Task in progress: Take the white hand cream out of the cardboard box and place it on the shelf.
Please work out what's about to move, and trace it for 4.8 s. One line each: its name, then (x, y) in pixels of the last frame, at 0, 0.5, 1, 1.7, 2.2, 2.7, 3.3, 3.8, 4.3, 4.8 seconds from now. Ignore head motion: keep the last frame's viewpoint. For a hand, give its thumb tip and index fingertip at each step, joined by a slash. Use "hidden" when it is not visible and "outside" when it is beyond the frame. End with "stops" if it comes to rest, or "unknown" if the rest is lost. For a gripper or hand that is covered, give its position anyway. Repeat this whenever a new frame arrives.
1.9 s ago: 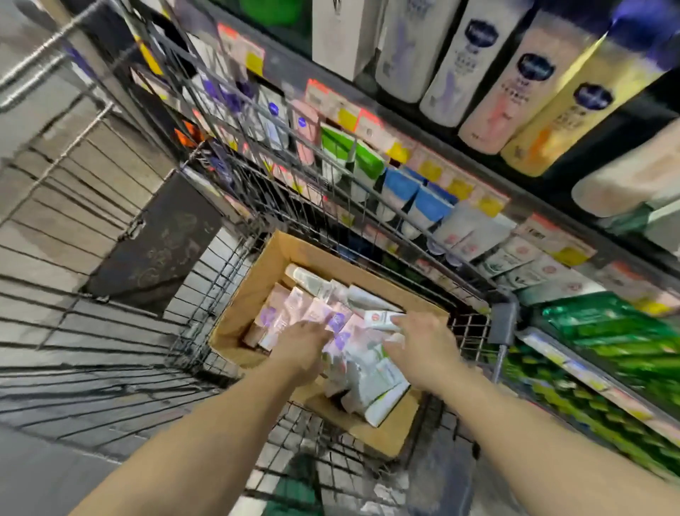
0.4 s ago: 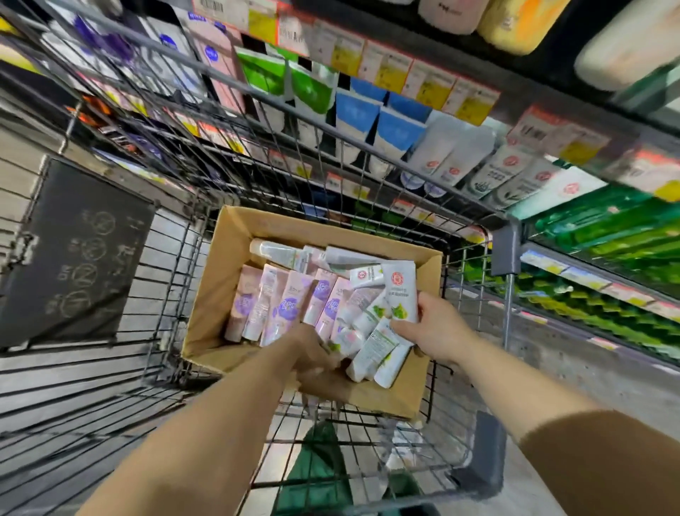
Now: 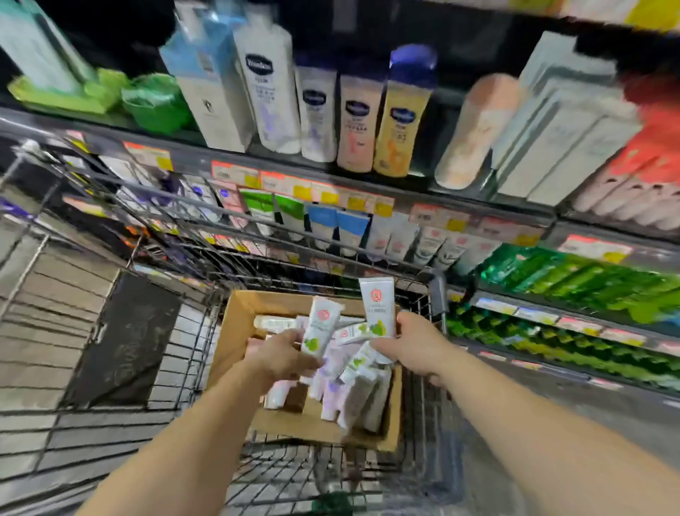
white hand cream tube with green leaf: (378, 306) outside hidden hidden outside outside stops
white hand cream tube with green leaf: (319, 328) outside hidden hidden hidden hidden hidden hidden hidden hidden
left hand: (323, 362)/(315, 349) outside unknown
right hand: (368, 338)/(379, 326) outside unknown

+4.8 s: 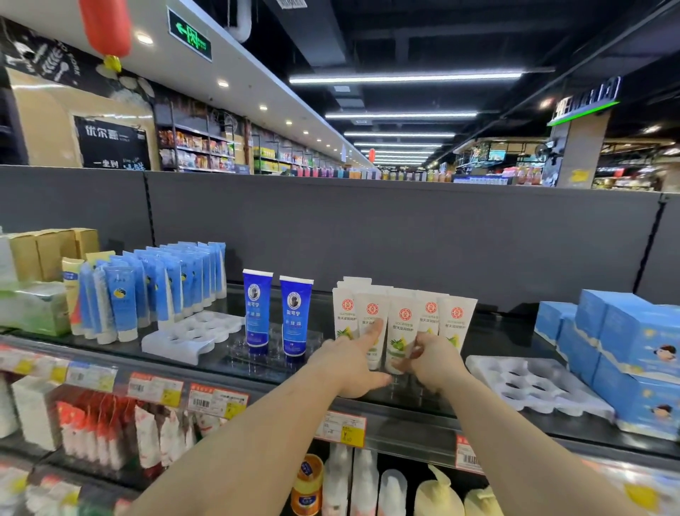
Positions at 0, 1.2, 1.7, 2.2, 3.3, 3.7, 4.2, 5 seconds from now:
left hand: (387, 375)/(378, 316) outside outside outside outside outside outside outside
right hand: (398, 359)/(401, 348) (5, 450)/(61, 434) outside outside outside outside outside outside

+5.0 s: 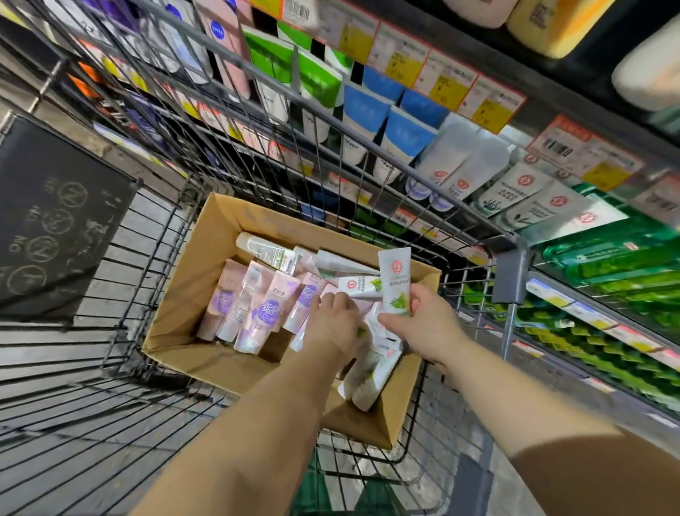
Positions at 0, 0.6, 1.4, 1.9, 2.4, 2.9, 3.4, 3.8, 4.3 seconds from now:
white hand cream tube with green leaf: (395, 284) (416, 289) hidden hidden hidden hidden hidden hidden hidden
left hand: (357, 331)/(353, 306) (327, 362)/(319, 350) unknown
right hand: (376, 319)/(389, 295) (385, 332)/(405, 301) unknown

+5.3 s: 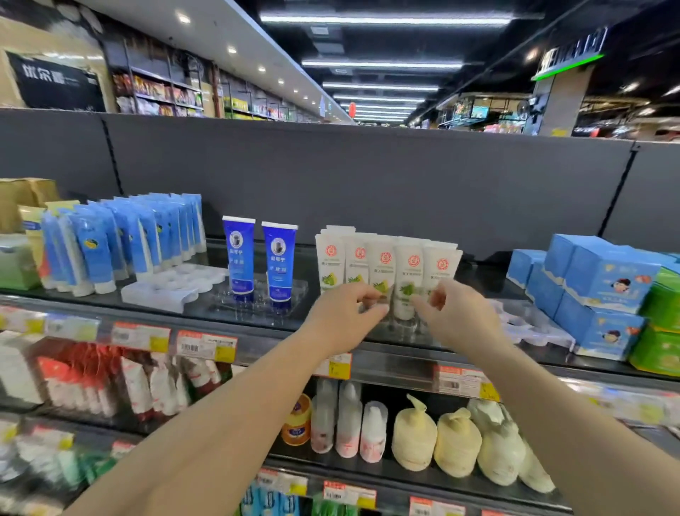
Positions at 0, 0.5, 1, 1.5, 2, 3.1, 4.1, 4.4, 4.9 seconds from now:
left hand: (386, 305)/(381, 291) outside outside outside outside outside outside outside outside
right hand: (411, 292)/(433, 309) (2, 382)/(59, 356) outside outside outside outside outside outside outside

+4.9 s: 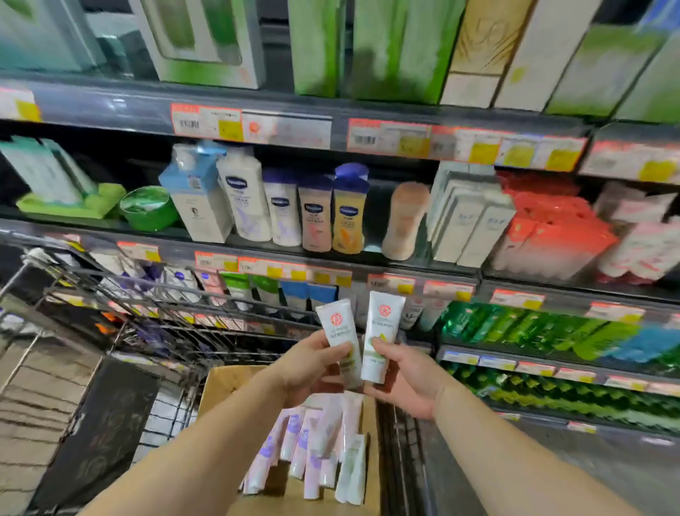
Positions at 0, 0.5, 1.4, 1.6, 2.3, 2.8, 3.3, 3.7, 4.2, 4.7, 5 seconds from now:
white hand cream tube with green leaf: (381, 335) outside outside outside outside stops
white hand cream tube with green leaf: (341, 339) outside outside outside outside outside outside outside outside outside outside
left hand: (350, 347)/(355, 343) outside outside outside outside outside outside outside outside outside outside
right hand: (368, 344)/(358, 343) outside outside outside outside outside outside outside outside outside outside

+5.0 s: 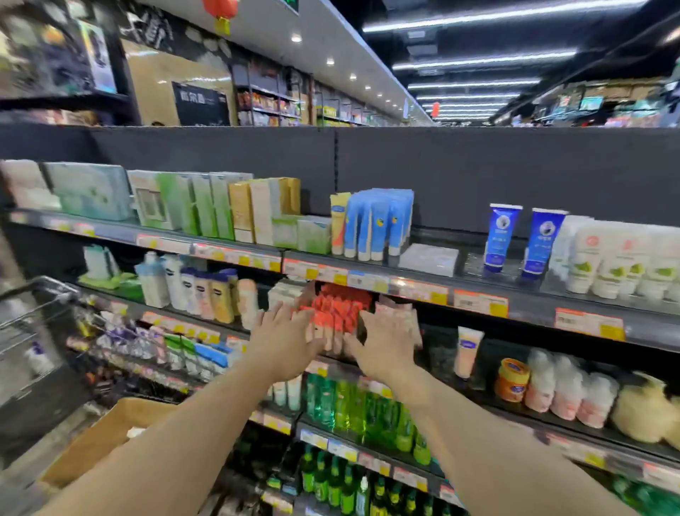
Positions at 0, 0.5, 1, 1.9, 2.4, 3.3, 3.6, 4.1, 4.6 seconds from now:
white hand cream tube with green leaf: hidden hidden hidden hidden (150, 413) (188, 419) (181, 404) (217, 334) (417, 358)
white hand cream tube with green leaf: hidden hidden hidden hidden hidden (168, 477) (149, 430) (185, 331) (370, 337)
left hand: (325, 334)/(313, 304) (108, 380)/(93, 358) (124, 371)/(116, 358) (134, 442)/(151, 425) (152, 410)/(151, 410) (157, 485)/(155, 489) (148, 431)/(143, 436) (190, 331)/(195, 339) (363, 366)/(385, 353)
right hand: (346, 330)/(359, 317) (137, 368)/(161, 346) (151, 356)/(165, 343) (164, 431)/(179, 424) (156, 432)/(175, 423) (179, 424)/(186, 427) (168, 407)/(179, 414) (203, 334)/(217, 340) (399, 370)/(403, 354)

